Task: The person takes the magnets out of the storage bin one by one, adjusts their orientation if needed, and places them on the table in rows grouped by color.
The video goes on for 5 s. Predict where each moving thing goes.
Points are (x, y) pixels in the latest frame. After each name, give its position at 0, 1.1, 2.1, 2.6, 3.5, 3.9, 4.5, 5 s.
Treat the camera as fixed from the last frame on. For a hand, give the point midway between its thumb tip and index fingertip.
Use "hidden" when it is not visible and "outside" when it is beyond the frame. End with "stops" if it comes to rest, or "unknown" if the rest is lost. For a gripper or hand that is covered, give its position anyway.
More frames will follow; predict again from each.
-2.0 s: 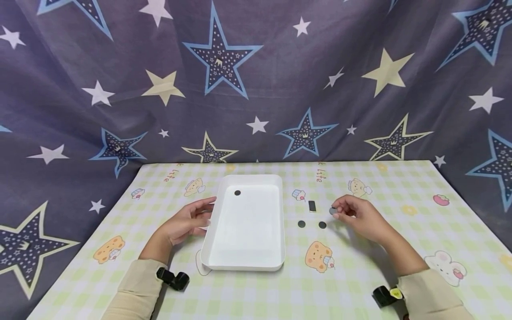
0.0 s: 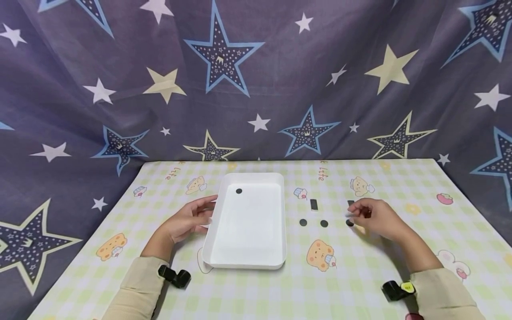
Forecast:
right hand: (343, 215) (334, 199) (306, 188) (292, 183) (265, 183) (253, 183) (239, 187) (235, 190)

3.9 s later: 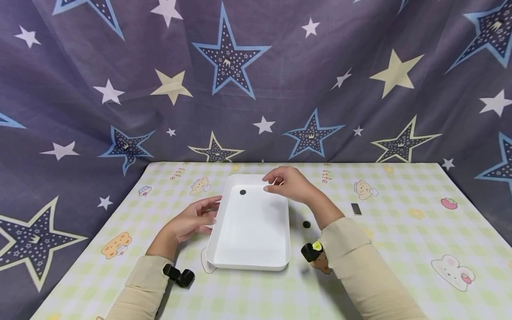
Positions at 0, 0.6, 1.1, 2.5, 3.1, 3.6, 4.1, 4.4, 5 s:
right hand: (257, 184) (243, 188) (240, 191) (239, 198) (239, 199) (238, 199) (239, 198) (239, 196) (239, 194)

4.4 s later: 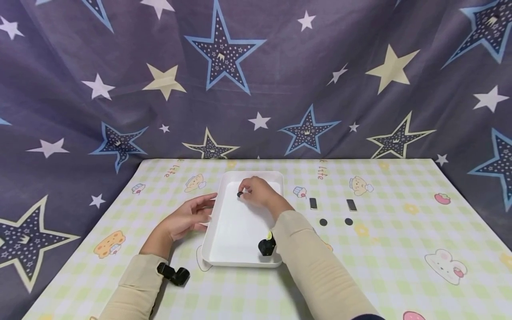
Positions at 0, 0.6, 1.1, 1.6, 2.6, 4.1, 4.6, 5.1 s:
round black magnet: (239, 194) (239, 191) (245, 190) (249, 188) (262, 191) (289, 194) (301, 196) (316, 199)
right hand: (235, 194) (234, 191) (240, 190) (244, 189) (256, 191) (282, 194) (295, 196) (309, 198)

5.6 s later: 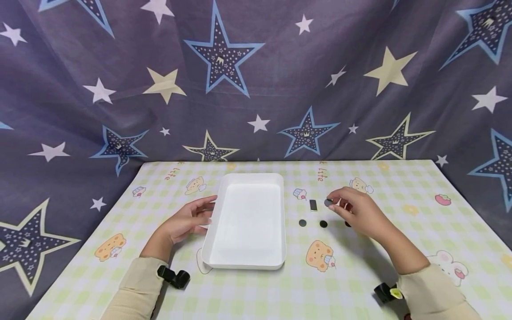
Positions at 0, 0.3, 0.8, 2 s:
round black magnet: (328, 203) (335, 205) (346, 207) hidden
right hand: (321, 204) (328, 206) (340, 207) unknown

